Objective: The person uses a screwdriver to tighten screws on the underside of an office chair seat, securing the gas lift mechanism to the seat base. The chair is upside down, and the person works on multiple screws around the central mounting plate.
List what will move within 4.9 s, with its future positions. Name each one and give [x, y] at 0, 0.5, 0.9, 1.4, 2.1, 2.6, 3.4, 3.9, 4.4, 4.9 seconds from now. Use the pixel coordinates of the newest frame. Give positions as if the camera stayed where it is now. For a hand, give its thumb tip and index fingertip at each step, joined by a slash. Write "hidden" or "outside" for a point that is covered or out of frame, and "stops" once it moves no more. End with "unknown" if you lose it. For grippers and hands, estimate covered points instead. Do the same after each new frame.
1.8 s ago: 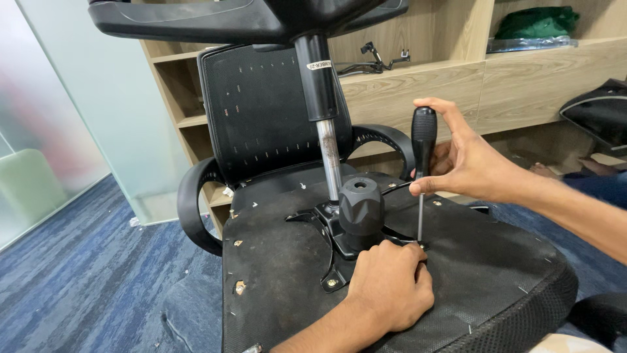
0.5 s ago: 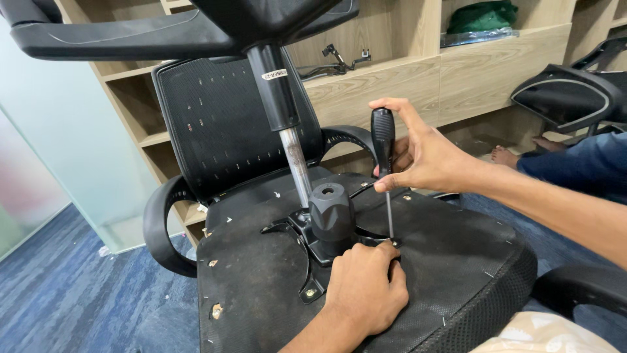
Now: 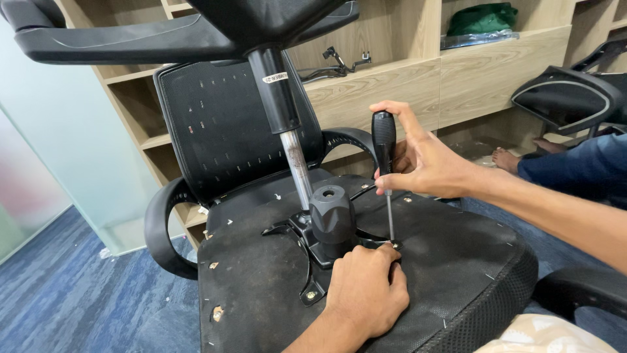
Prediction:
right hand: [381, 186]/[374, 110] [388, 184]/[369, 111] [387, 185]/[368, 111] [387, 183]/[370, 111] [375, 195]/[370, 110] [379, 192]/[363, 112] [374, 192]/[368, 111] [373, 196]/[366, 111] [377, 188]/[365, 109] [381, 184]/[369, 107]

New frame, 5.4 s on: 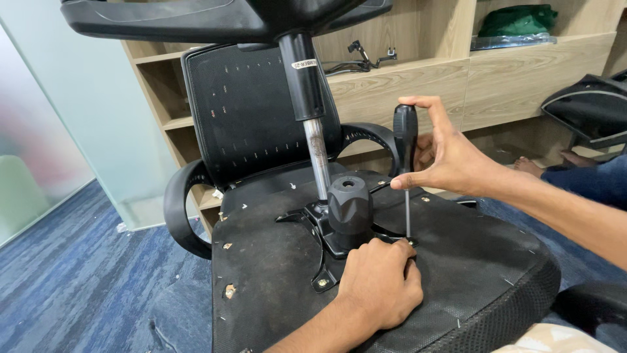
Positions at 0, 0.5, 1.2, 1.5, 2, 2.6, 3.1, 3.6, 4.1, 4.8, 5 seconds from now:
black-handled screwdriver: [406, 156] [407, 156] [407, 155] [414, 153] [412, 158] [416, 156] [416, 155] [411, 155] [425, 154] stops
right hand: [394, 186]/[407, 103] [406, 180]/[402, 102] [392, 186]/[402, 100] [390, 185]/[414, 101] [407, 179]/[410, 106] [407, 178]/[410, 103] [395, 183]/[409, 102] [405, 185]/[402, 103] [411, 183]/[427, 97] stops

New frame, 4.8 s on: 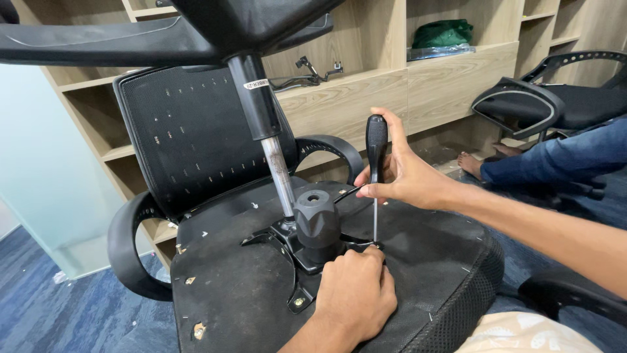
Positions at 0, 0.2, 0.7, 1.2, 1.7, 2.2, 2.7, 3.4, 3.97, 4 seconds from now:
black-handled screwdriver: [376, 164] [376, 164] [378, 164] [365, 168] [356, 171] [361, 170] [372, 164] [380, 164] [375, 163] [375, 163]
left hand: [385, 270]/[376, 274] [385, 272]/[374, 275] [387, 271]/[375, 274] [386, 271]/[375, 273] [384, 273]/[373, 277] [379, 276]/[368, 280] [374, 288]/[367, 286] [378, 294]/[365, 281] [379, 295]/[369, 277] [379, 294]/[369, 277]
right hand: [364, 192]/[373, 110] [366, 194]/[375, 111] [370, 193]/[378, 111] [361, 202]/[357, 116] [351, 187]/[344, 121] [359, 196]/[345, 116] [363, 163]/[367, 109] [374, 174]/[381, 109] stops

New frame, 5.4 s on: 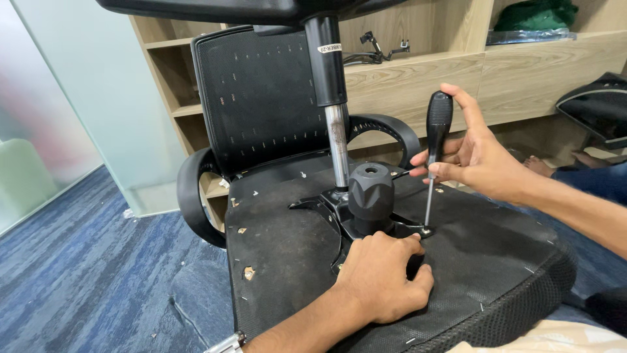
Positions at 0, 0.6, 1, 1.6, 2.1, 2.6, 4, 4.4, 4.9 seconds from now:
black-handled screwdriver: [435, 144] [446, 145] [443, 144] [438, 141] [350, 146] [347, 168] [338, 176] [343, 172] [344, 171]
left hand: [427, 271]/[418, 255] [428, 273]/[418, 255] [425, 268]/[417, 268] [422, 279]/[405, 280] [334, 271]/[328, 255] [337, 273]/[337, 259] [347, 263]/[350, 255] stops
right hand: [432, 169]/[442, 88] [431, 169]/[456, 89] [433, 161]/[431, 141] [428, 156]/[416, 150] [336, 169]/[330, 141] [331, 189]/[337, 148] [326, 174]/[319, 112] [332, 171]/[328, 106] [333, 191]/[328, 109]

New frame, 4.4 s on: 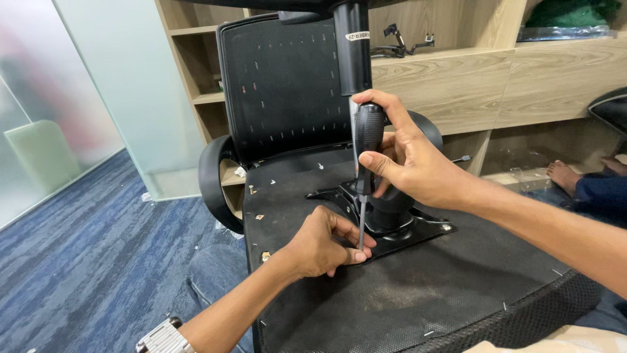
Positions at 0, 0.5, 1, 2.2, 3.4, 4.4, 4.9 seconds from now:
left hand: [366, 255]/[367, 247] [369, 256]/[368, 248] [369, 257]/[367, 249] [369, 255]/[366, 248] [377, 232]/[374, 239] [365, 234]/[376, 241] [362, 240]/[376, 242]
right hand: [358, 161]/[358, 96] [359, 180]/[358, 99] [361, 181]/[358, 102] [358, 192]/[360, 101] stops

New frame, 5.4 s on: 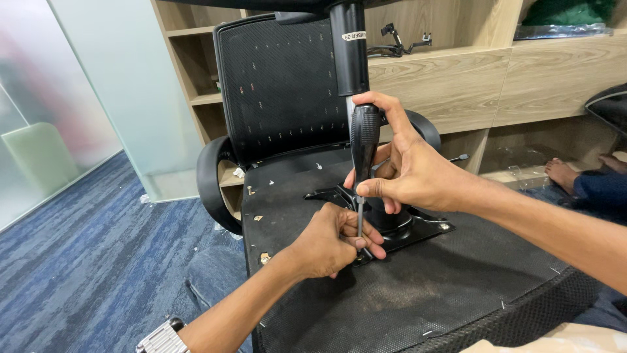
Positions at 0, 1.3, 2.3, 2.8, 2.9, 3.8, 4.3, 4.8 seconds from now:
left hand: [361, 243]/[371, 244] [370, 246]/[371, 243] [370, 249]/[370, 247] [366, 203]/[367, 199] [366, 201]/[370, 199] [364, 203]/[368, 196] stops
right hand: [358, 192]/[355, 100] [363, 190]/[359, 98] [366, 190]/[361, 93] [362, 171]/[353, 100] [383, 134]/[373, 105] [414, 166]/[430, 177] [435, 165]/[463, 165] [420, 95]/[429, 97]

